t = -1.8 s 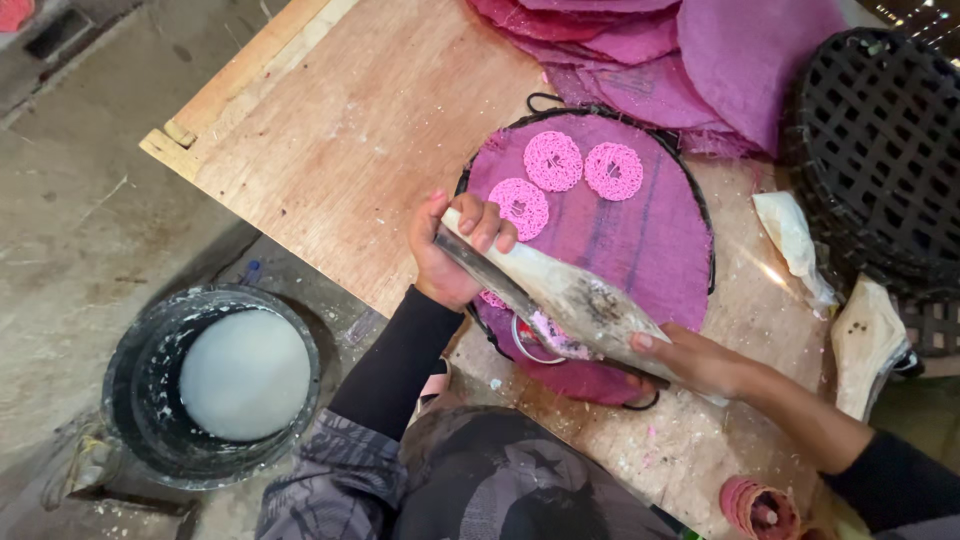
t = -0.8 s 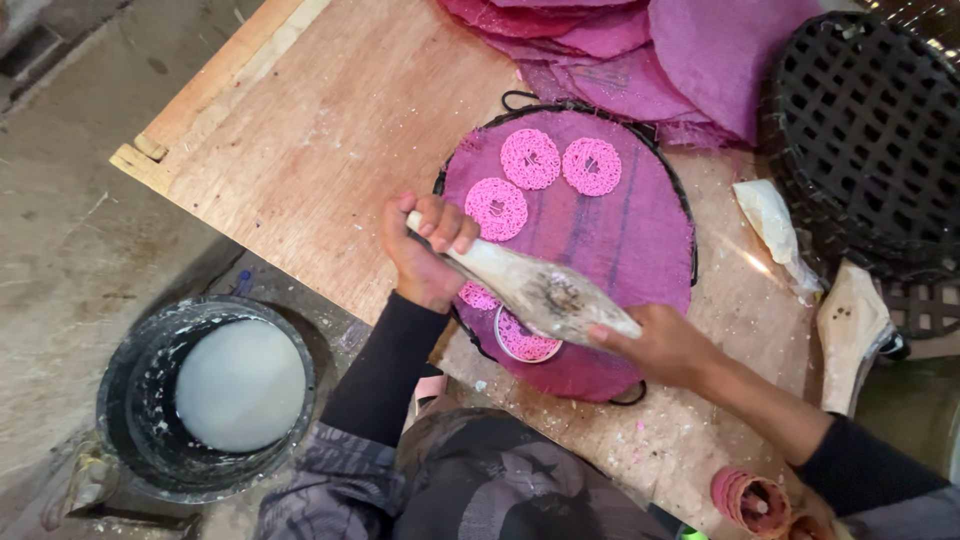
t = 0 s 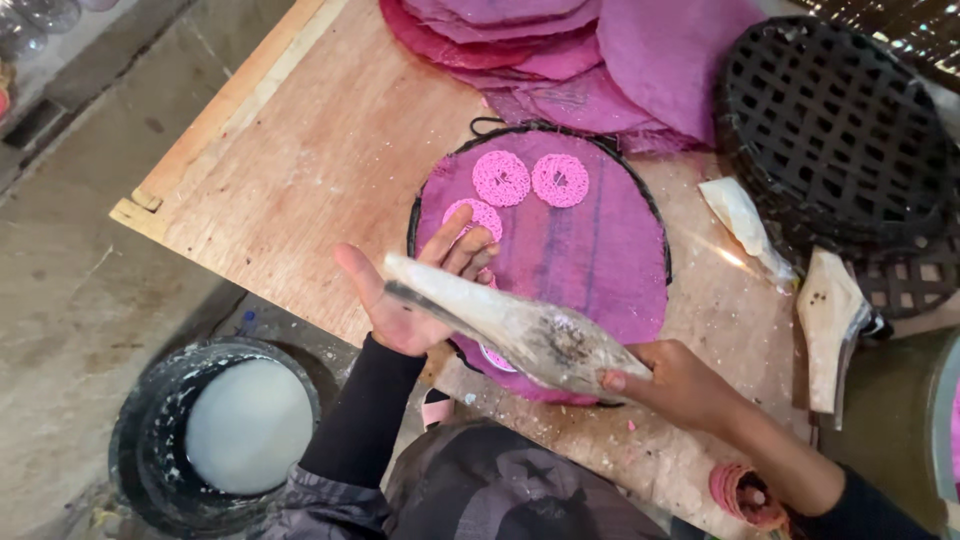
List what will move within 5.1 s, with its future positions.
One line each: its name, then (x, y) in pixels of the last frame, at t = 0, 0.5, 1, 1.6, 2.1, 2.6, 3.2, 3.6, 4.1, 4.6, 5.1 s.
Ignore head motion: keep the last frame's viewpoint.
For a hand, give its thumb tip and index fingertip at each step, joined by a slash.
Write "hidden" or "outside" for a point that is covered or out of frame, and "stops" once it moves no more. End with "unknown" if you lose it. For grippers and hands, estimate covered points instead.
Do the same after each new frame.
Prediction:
pale wooden press handle with white plunger: (552, 342) (504, 298) (480, 267) (450, 230) (469, 242) (663, 338) (918, 400) (680, 307) (626, 263) (626, 277) (777, 345)
dough press barrel with dark wooden handles: (525, 360) (481, 325) (467, 302) (445, 269) (456, 277) (599, 323) (578, 339) (562, 377) (582, 362) (600, 365) (751, 436)
white ring mold: (506, 351) (506, 351) (516, 346) (547, 275) (534, 276) stops
left hand: (331, 248)/(473, 209) (532, 324)/(528, 285) (516, 301)/(506, 270) (493, 262)/(483, 229) (500, 259)/(493, 228) (605, 338)/(617, 304) (605, 382)/(611, 346) (582, 329)/(584, 281) (560, 275)/(572, 294) (567, 296)/(587, 290) (741, 386)/(755, 349)
right hand: (609, 377)/(606, 374) (663, 308)/(591, 328) (512, 379)/(539, 308) (527, 295)/(576, 220) (687, 237)/(680, 206) (704, 173)/(719, 129) outside (831, 327)/(780, 305) outside outside outside

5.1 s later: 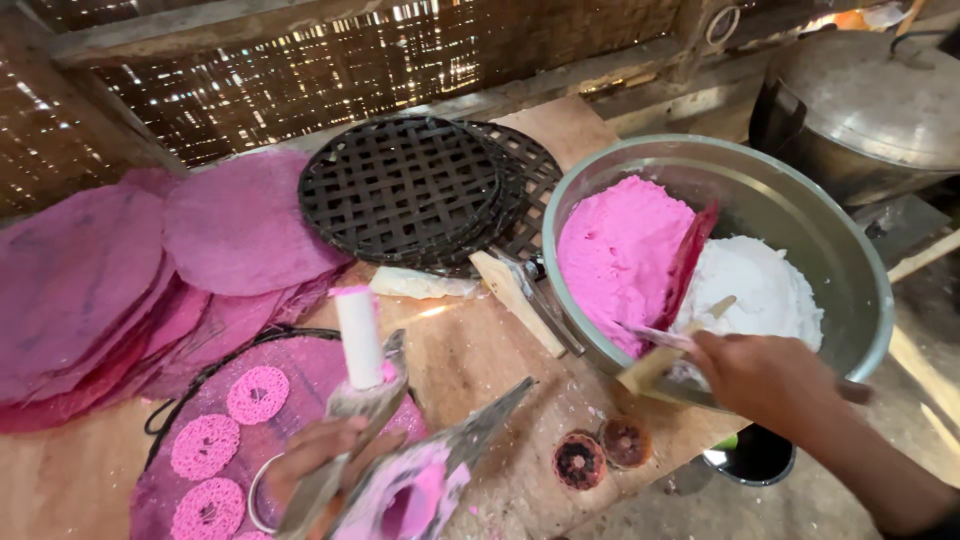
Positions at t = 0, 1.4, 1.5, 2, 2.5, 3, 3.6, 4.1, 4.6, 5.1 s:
pale wooden press handle with white plunger: (360, 417) (131, 415) (166, 403) outside (344, 440) (306, 509) (199, 478) (206, 488) (228, 473) (195, 513)
dough press barrel with dark wooden handles: (408, 495) (221, 420) (93, 487) outside outside outside (187, 525) (200, 526) (222, 510) outside
long knife with wooden handle: (720, 357) (484, 462) (652, 314) (411, 482) (411, 482) hidden hidden hidden hidden hidden
left hand: (367, 471)/(346, 439) (232, 423)/(232, 415) (126, 467)/(145, 451) (133, 501)/(149, 474) outside outside outside outside outside outside
right hand: (695, 353)/(697, 337) (537, 450)/(536, 429) (646, 344)/(635, 326) (363, 498)/(337, 498) (344, 494)/(335, 425) outside/(325, 495) (288, 440)/(334, 475) (268, 459)/(320, 467) (276, 447)/(337, 431) (250, 490)/(319, 457)

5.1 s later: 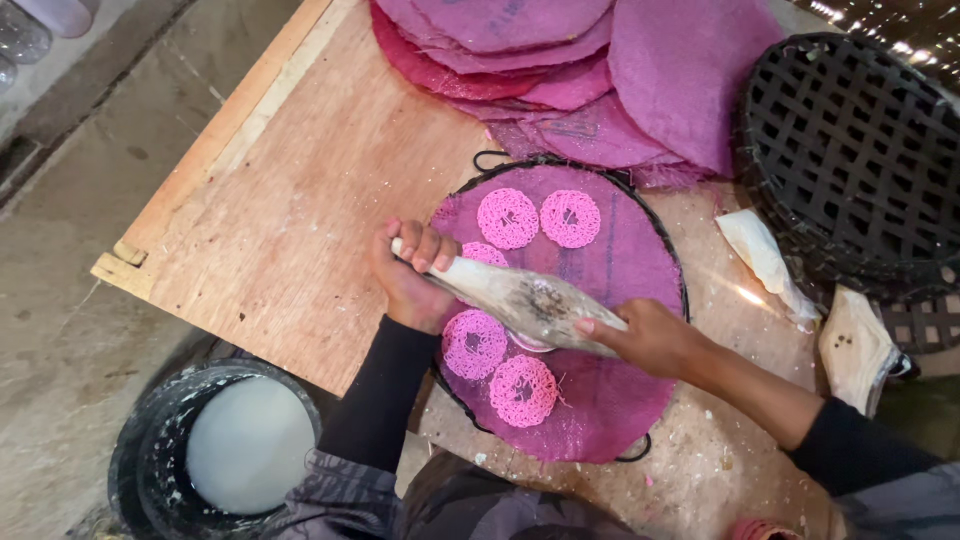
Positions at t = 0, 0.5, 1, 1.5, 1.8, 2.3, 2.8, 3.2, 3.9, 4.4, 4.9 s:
pale wooden press handle with white plunger: (535, 305) (575, 296) (500, 284) (452, 292) (450, 293) (451, 289) (457, 288) (460, 288) (455, 284) (449, 286) (431, 332)
dough press barrel with dark wooden handles: (518, 326) (543, 310) (471, 310) (437, 332) (440, 331) (439, 329) (445, 327) (450, 328) (450, 322) (442, 326) (422, 377)
white ring mold: (533, 324) (533, 324) (533, 324) (525, 325) (527, 327) (526, 329) (530, 329) (531, 329) (533, 332) (597, 406) (596, 424)
left hand: (392, 222)/(402, 259) (390, 199)/(470, 187) (529, 311)/(513, 265) (492, 314)/(476, 282) (487, 313)/(478, 289) (486, 311)/(477, 289) (495, 314)/(483, 287) (500, 314)/(486, 287) (498, 309)/(481, 281) (495, 307)/(480, 282) (470, 345)/(462, 322)
right hand: (581, 329)/(624, 351) (627, 328)/(638, 331) (591, 289)/(556, 310) (525, 318)/(518, 287) (535, 328)/(526, 300) (526, 363)/(513, 335) (536, 374)/(517, 347) (541, 374)/(525, 346) (522, 361)/(555, 297) (582, 437)/(617, 359) (678, 323)/(700, 304)

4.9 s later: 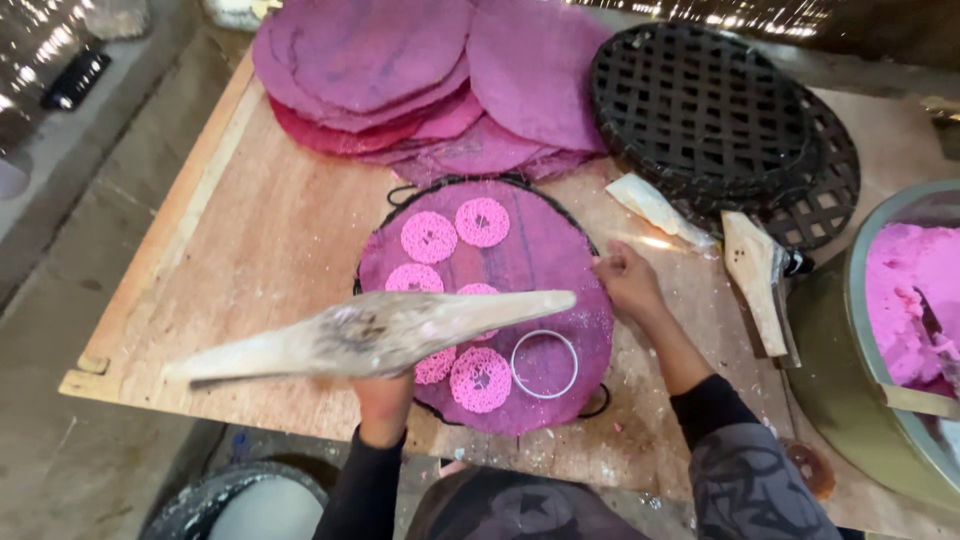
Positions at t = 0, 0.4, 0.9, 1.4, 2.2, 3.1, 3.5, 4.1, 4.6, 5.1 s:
pale wooden press handle with white plunger: (375, 330) (291, 353) (271, 368) (368, 408) (361, 341) (692, 336) (852, 374) (686, 307) (678, 368) (663, 360)
dough press barrel with dark wooden handles: (378, 372) (304, 392) (291, 412) (377, 453) (361, 382) (625, 337) (580, 343) (589, 374) (557, 361) (519, 292)
white ring mold: (545, 364) (521, 406) (525, 460) (492, 360) (474, 359) (493, 342) stops
round tray with purple mat and pink dough rounds: (485, 306) (484, 336) (554, 394) (576, 339) (556, 331) stops
left hand: (414, 332)/(400, 313) (349, 347)/(327, 331) (344, 356)/(323, 338) (426, 410)/(406, 387) (412, 355)/(388, 331) (623, 338)/(634, 304) (583, 374)/(575, 348) (629, 357)/(631, 336) (601, 353)/(609, 343) (562, 331)/(555, 305)
right hand: (595, 262)/(610, 242) (596, 289)/(590, 284) (682, 460)/(676, 431) (606, 454)/(610, 433) (490, 393)/(489, 381) (692, 203)/(689, 167) (815, 336)/(841, 301) (775, 300)/(756, 303) (727, 412)/(712, 378) (936, 345)/(952, 326)

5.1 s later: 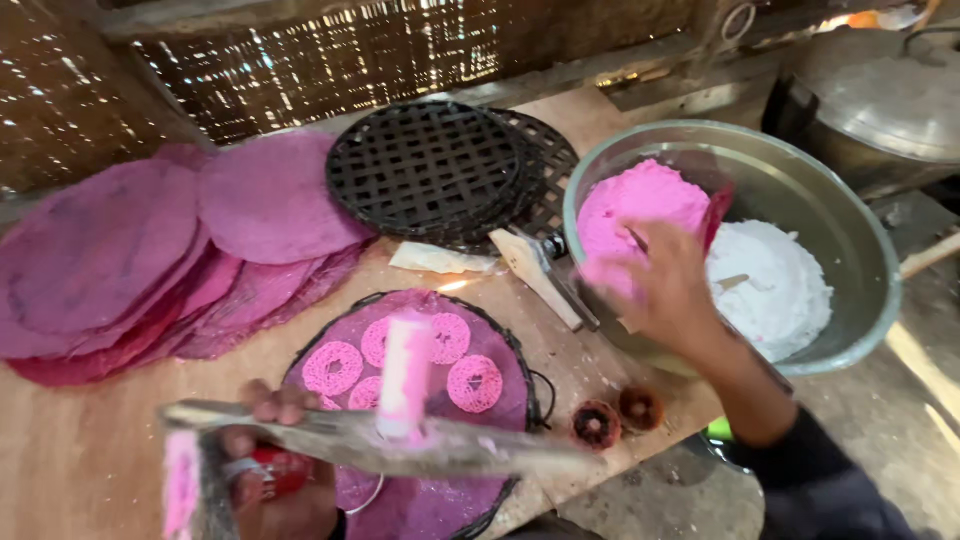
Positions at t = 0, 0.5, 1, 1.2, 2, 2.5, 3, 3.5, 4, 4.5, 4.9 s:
pale wooden press handle with white plunger: (393, 440) (336, 368) (368, 369) (354, 377) (356, 344) (289, 381) (285, 377) (269, 370) (389, 505) (444, 387) (368, 495)
dough press barrel with dark wooden handles: (195, 480) (334, 473) (382, 458) (383, 467) (430, 370) (386, 408) (363, 389) (162, 457) (190, 496) (311, 507) (366, 534)
long knife with wooden handle: (720, 315) (692, 282) (736, 197) (717, 186) (689, 262) (504, 448) (430, 438) (693, 270) (487, 437) stops
left hand: (262, 485)/(258, 459) (321, 453)/(274, 421) (338, 440)/(325, 412) (332, 452)/(314, 425) (399, 347)/(373, 341) (372, 377)/(360, 387) (310, 362)/(297, 368) (200, 429)/(196, 409) (245, 527)/(262, 486) (358, 499)/(323, 477) (405, 537)/(376, 506)
right hand: (600, 290)/(596, 272) (681, 286)/(703, 279) (706, 191)/(707, 188) (685, 188)/(684, 190) (668, 270)/(665, 257) (515, 425)/(474, 387) (478, 417)/(474, 395) (670, 292)/(670, 290) (401, 462)/(331, 524) (439, 418)/(421, 390) outside/(358, 439)

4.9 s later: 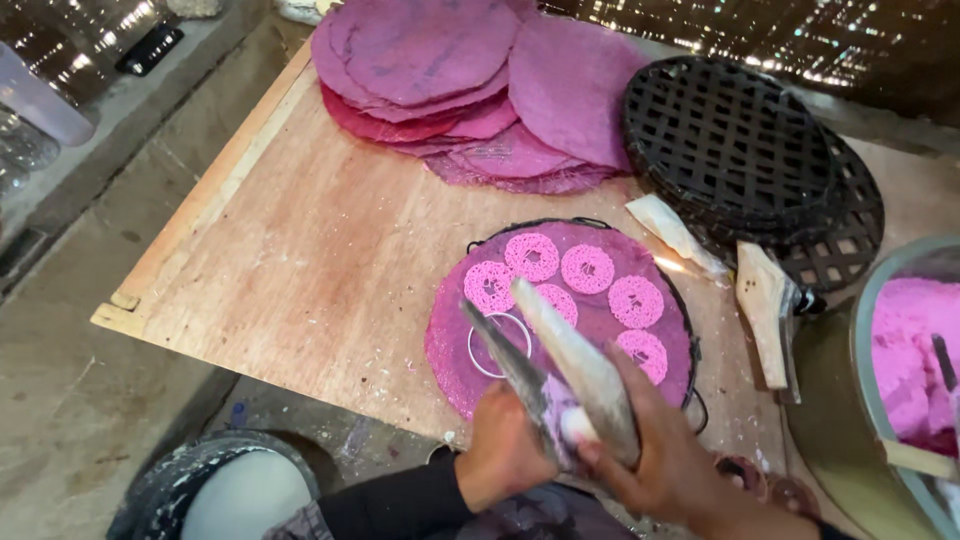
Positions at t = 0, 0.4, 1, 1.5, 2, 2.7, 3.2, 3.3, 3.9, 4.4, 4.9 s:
pale wooden press handle with white plunger: (597, 390) (582, 301) (527, 314) (513, 323) (529, 316) (509, 330) (538, 314) (548, 302) (404, 316) (413, 322) (460, 315)
dough press barrel with dark wooden handles: (552, 413) (539, 335) (504, 345) (493, 350) (514, 341) (495, 353) (516, 334) (520, 323) (402, 353) (410, 357) (453, 349)
white ring mold: (499, 345) (499, 345) (499, 345) (499, 345) (499, 345) (499, 345) (499, 345) (499, 345) (509, 346) (564, 360) (591, 378)
left hand: (583, 442)/(575, 400) (526, 371)/(503, 266) (350, 267)/(398, 283) (356, 269)/(384, 296) (388, 264)/(404, 292) (372, 273)/(389, 300) (316, 254)/(413, 205) (349, 265)/(421, 210) (450, 332)/(436, 310) (455, 336)/(440, 315) (498, 339)/(483, 314)
right hand: (582, 444)/(616, 341) (637, 360)/(608, 377) (585, 327)/(584, 369) (568, 338)/(571, 341) (582, 332)/(634, 352) (560, 345)/(594, 357) (593, 337)/(608, 335) (596, 331)/(616, 339) (506, 369)/(518, 311) (554, 388)/(586, 305) (585, 407)/(616, 337)

